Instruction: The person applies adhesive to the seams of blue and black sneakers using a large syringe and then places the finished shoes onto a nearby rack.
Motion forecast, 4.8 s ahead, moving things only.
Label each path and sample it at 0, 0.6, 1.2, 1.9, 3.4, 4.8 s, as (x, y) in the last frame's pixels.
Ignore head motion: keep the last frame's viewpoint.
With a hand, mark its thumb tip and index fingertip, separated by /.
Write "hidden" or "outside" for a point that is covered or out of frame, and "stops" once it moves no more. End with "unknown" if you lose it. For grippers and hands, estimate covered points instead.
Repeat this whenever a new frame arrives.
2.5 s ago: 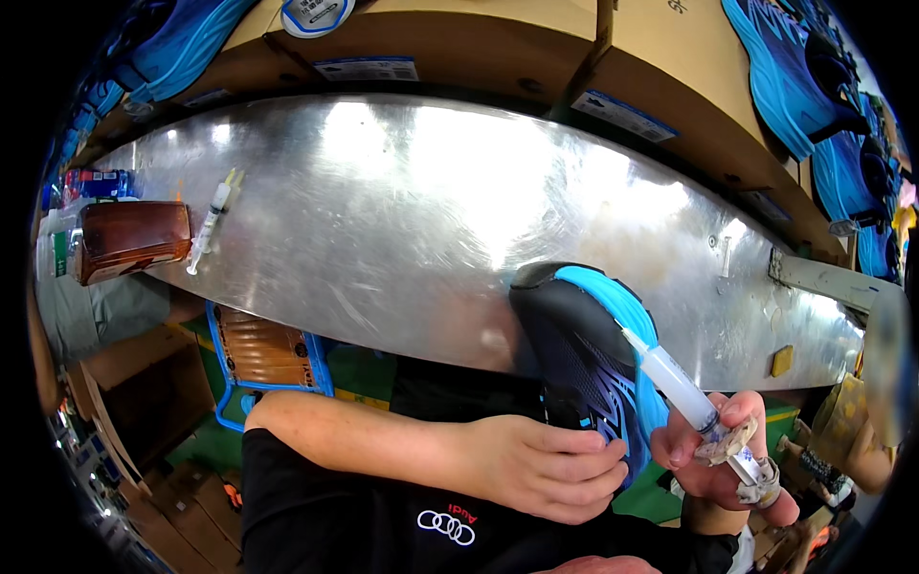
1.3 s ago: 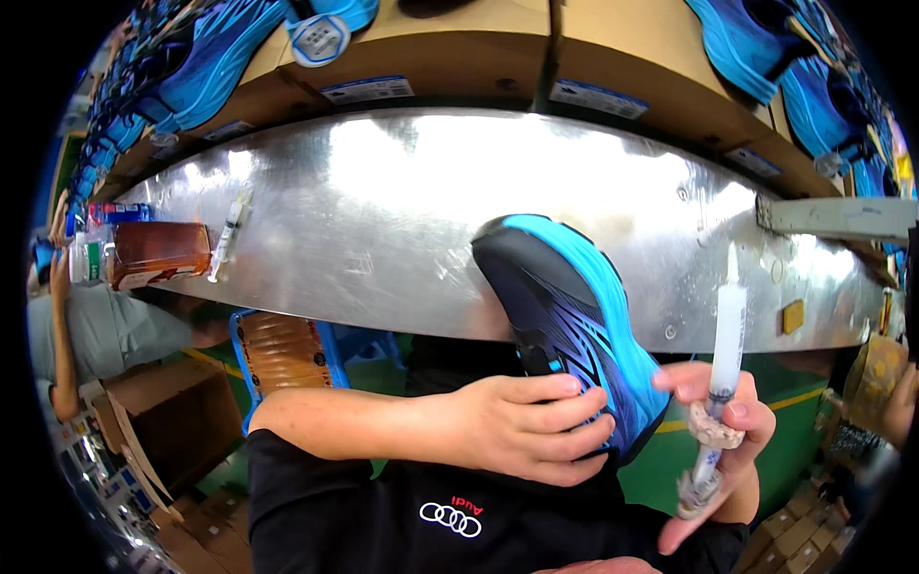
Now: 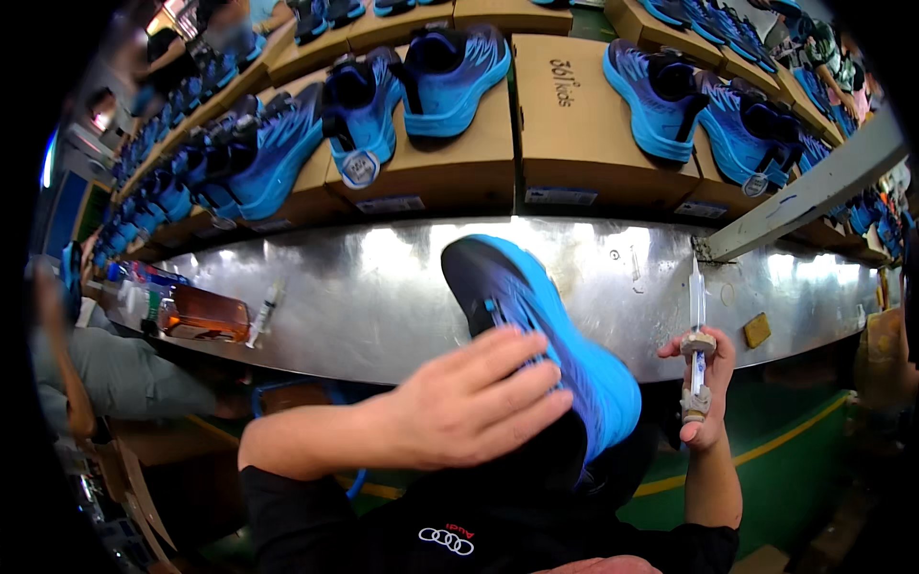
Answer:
large syringe with taped grip: (698, 330) (671, 403) (629, 422) (663, 411) (582, 406) (685, 477)
blue and black sneaker: (454, 79) (407, 88) (334, 98) (508, 391) (498, 391) (518, 400)
left hand: (525, 415)/(557, 396) (434, 27)/(414, 8) (287, 158)/(267, 111) (496, 445)/(521, 443) (508, 461)/(531, 451) (507, 451)/(535, 453)
right hand: (678, 446)/(700, 323) (630, 464)/(673, 371) (589, 460)/(637, 386) (750, 502)/(681, 401) (718, 452)/(600, 398) outside/(698, 484)

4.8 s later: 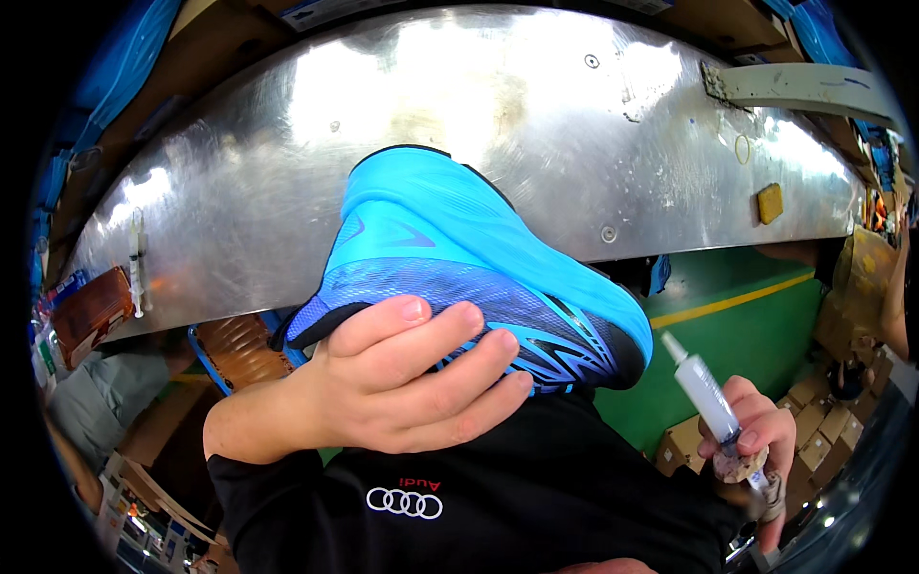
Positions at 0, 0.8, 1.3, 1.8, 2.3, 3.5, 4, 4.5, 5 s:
large syringe with taped grip: (715, 412) (679, 300) (704, 266) (482, 244) (547, 209) (613, 267) (613, 273) (666, 330) (670, 408)
blue and black sneaker: (467, 280) (451, 291) (476, 280) (483, 269) (504, 275) hidden hidden hidden hidden
blue and black sneaker: hidden hidden hidden hidden hidden outside (132, 116) (378, 313) (382, 322)
left hand: (460, 376)/(506, 382) (440, 393)/(487, 399) (466, 389)/(501, 386) (483, 420)/(505, 398) (485, 415)/(504, 399) unknown
right hand: (745, 553)/(739, 442) (623, 508)/(687, 325) (720, 392)/(712, 239) (511, 502)/(423, 316) (555, 496)/(501, 266) (561, 346)/(617, 256) (554, 358)/(611, 239) (648, 438)/(677, 281) outside/(690, 397)

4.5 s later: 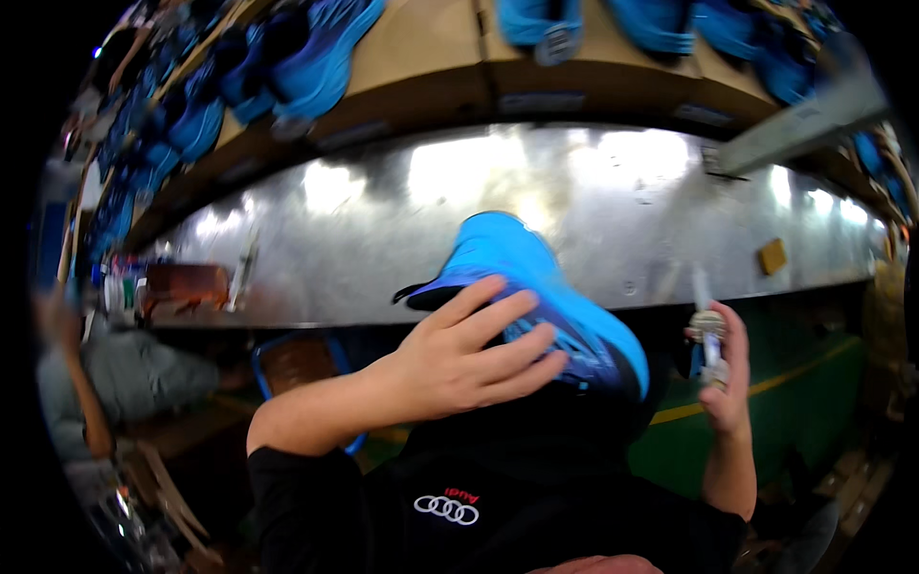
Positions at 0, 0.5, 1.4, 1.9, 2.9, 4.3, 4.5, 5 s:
large syringe with taped grip: (707, 327) (715, 362) (604, 323) (611, 340) (682, 398) (670, 403) (666, 400) (665, 410)
blue and black sneaker: (528, 309) (525, 330) (542, 326) (540, 325) (516, 323) (520, 325) (517, 327) (510, 328)
left hand: (516, 363)/(550, 354) (518, 377)/(550, 382) (535, 390)/(568, 382) (535, 393)/(564, 385) (508, 365)/(548, 377) (522, 375)/(557, 386) (519, 380)/(554, 389) (508, 380)/(543, 389)
right hand: (705, 395)/(711, 301) (774, 512)/(725, 347) (747, 422)/(630, 327) (748, 453)/(635, 343) (789, 464)/(701, 395) (759, 488)/(692, 410) (758, 486)/(687, 407) (749, 510)/(686, 421)

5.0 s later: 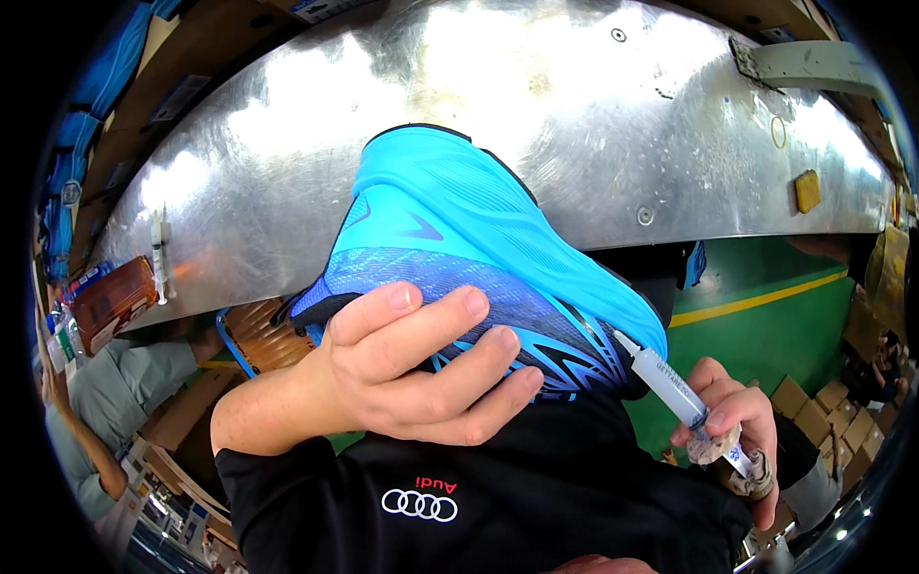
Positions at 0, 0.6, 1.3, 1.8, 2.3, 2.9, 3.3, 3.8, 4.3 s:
large syringe with taped grip: (682, 399) (813, 319) (701, 265) (705, 268) (772, 305) (612, 306) (577, 286) (604, 309) (664, 365)
blue and black sneaker: (474, 270) (549, 89) hidden hidden hidden hidden hidden hidden hidden
blue and black sneaker: hidden hidden outside hidden (464, 272) (484, 250) (498, 257) (504, 253) (489, 258)
left hand: (473, 360)/(521, 385) (367, 189)/outside unknown
right hand: (755, 537)/(710, 426) (808, 465)/(823, 322) (663, 366)/(695, 275) (665, 356)/(692, 263) (777, 466)/(766, 286) (804, 517)/(660, 341) (772, 526)/(618, 315) (788, 546)/(655, 334) (809, 516)/(696, 371)

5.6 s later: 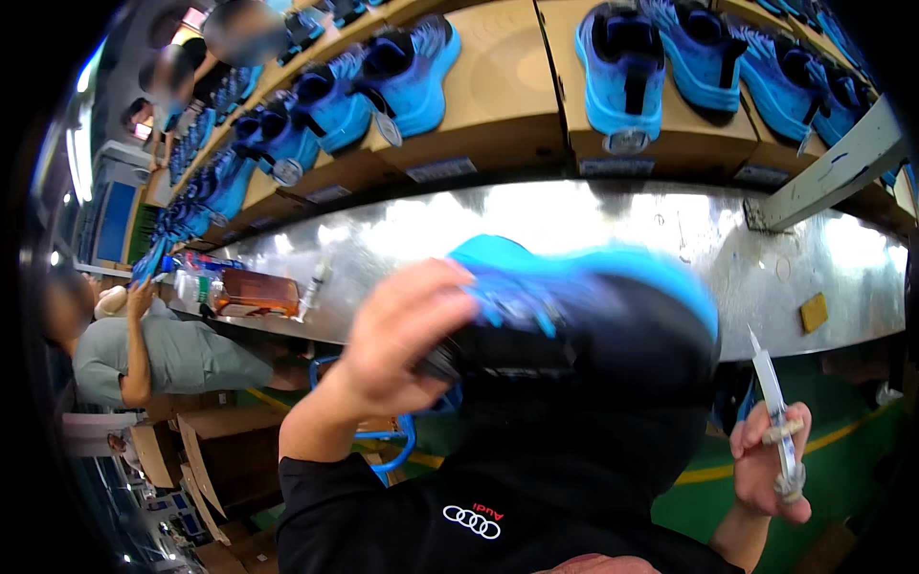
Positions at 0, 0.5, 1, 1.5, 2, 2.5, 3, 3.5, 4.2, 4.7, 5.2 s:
large syringe with taped grip: (774, 406) (709, 377) (676, 422) (652, 400) (715, 424) (586, 377) (575, 362) (604, 402) (658, 459) (681, 482) (682, 498)
blue and black sneaker: (574, 327) (483, 40) (551, 57) stops
blue and black sneaker: (335, 103) (335, 103) (322, 137) (403, 225) (550, 381) (571, 386) (577, 395) (563, 389) (538, 379) (537, 380) (545, 380)
left hand: (453, 339)/(472, 300) (427, 9)/(409, 10) (312, 87)/(304, 83) unknown
right hand: (800, 525)/(783, 404) (703, 497)/(715, 369) (634, 493)/(668, 377) (612, 459)/(662, 365) (700, 528)/(731, 410) (671, 451)/(605, 386) (646, 437)/(590, 363) (686, 515)/(619, 403) (741, 563)/(680, 465) outside/(699, 490) outside/(705, 508)

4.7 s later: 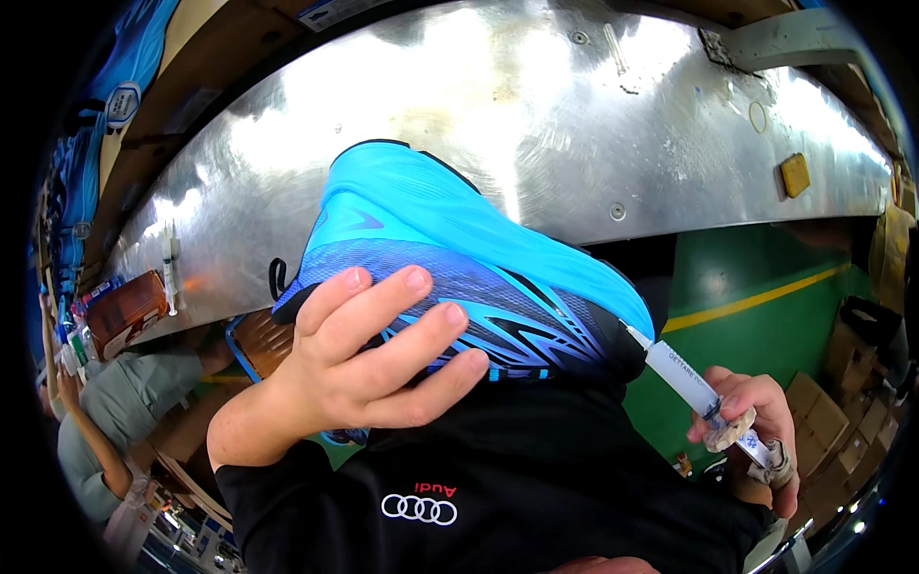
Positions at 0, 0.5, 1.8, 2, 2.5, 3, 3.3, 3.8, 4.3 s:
large syringe with taped grip: (698, 393) (697, 407) (697, 214) (686, 242) (739, 317) (584, 303) (598, 280) (581, 295) (587, 314)
blue and black sneaker: (459, 273) (468, 268) outside outside outside hidden hidden hidden hidden
blue and black sneaker: hidden hidden (96, 152) (94, 177) hidden (249, 217) (252, 216) (254, 224) (390, 262)
right hand: (783, 529)/(726, 407) (753, 544)/(730, 424) (659, 319)/(688, 221) (661, 343)/(679, 239) (702, 417)/(726, 292) (548, 383)/(575, 274) (548, 354)/(603, 230) (538, 366)/(587, 242) (541, 379)/(586, 254)

